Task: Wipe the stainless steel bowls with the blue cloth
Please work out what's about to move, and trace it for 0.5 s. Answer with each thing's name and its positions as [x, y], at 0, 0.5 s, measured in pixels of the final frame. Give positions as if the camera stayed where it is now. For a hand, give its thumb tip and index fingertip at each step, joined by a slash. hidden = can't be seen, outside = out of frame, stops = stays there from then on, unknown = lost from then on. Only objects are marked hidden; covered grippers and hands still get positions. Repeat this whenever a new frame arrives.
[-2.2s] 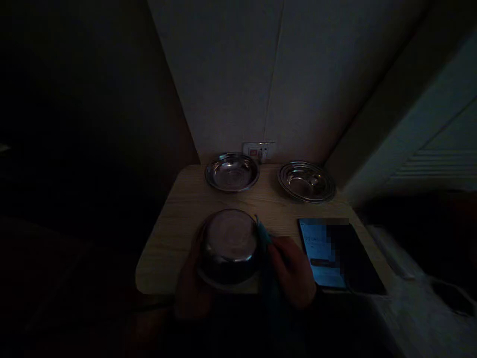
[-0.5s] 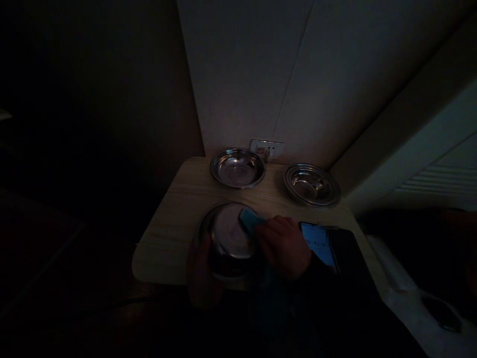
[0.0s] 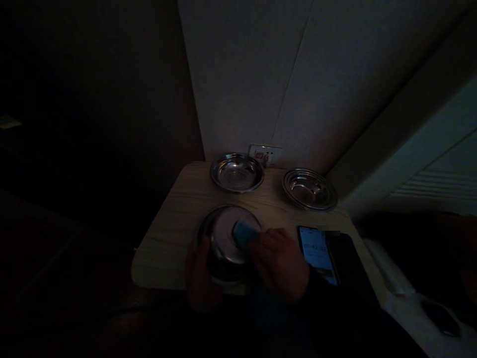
left hand: [218, 257]/[208, 240] [214, 246]/[212, 236]

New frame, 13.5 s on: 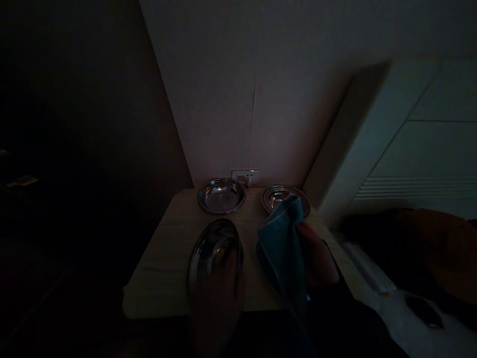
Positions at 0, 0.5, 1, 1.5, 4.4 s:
steel bowl with label inside: [215, 261] [227, 265] [215, 257] [215, 257] [226, 276]
blue cloth: [283, 249] [290, 250] [261, 291] [265, 326] [192, 270]
left hand: [238, 270]/[237, 250] [261, 281]/[254, 257] [250, 256]/[245, 248] [256, 323]/[250, 286] [175, 272]/[198, 262]
right hand: [294, 224]/[290, 219] [300, 220]/[291, 214] [283, 233]/[270, 219] [271, 314]/[267, 307] [206, 307]/[174, 284]

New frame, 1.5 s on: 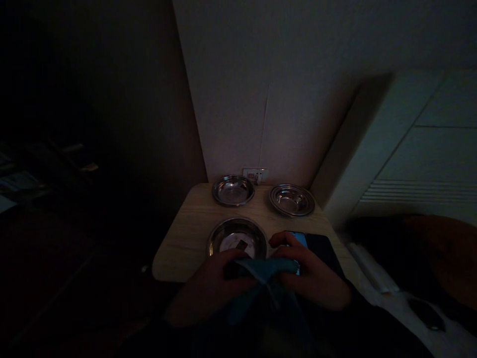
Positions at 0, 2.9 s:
blue cloth: [265, 283] [209, 244]
left hand: [258, 279]/[255, 257] [195, 245]/[212, 240]
right hand: [270, 276]/[268, 272] [219, 272]/[195, 252]

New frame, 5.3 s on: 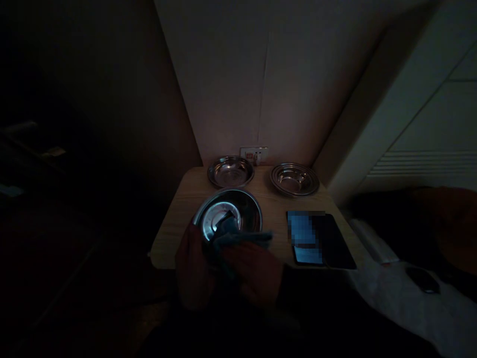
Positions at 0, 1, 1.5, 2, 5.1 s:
steel bowl with label inside: [227, 226] [233, 225] [237, 236] [244, 251] [209, 217]
blue cloth: [233, 241] [221, 222] [218, 227] [224, 203] [248, 208]
left hand: [196, 224]/[207, 219] [197, 230]/[205, 223] [198, 232]/[212, 228] [210, 230]/[215, 224] unknown
right hand: [240, 279]/[220, 251] [219, 256]/[206, 236] [215, 258]/[200, 238] [223, 229]/[208, 216] [245, 214]/[242, 199]

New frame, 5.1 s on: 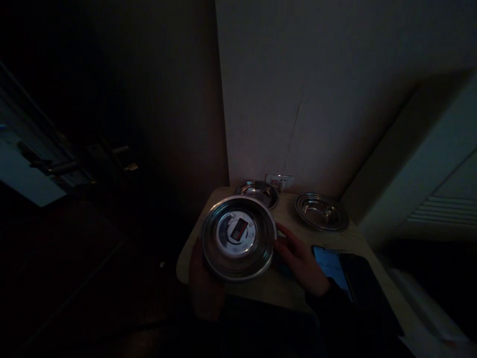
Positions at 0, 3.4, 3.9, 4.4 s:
steel bowl with label inside: [238, 238] [327, 226] hidden hidden
stack of nested steel bowls: [321, 212] [321, 212] [313, 215] [310, 216]
right hand: [275, 241]/[270, 225] [365, 208]/[364, 210] [350, 214]/[345, 215] [346, 216]/[338, 215]

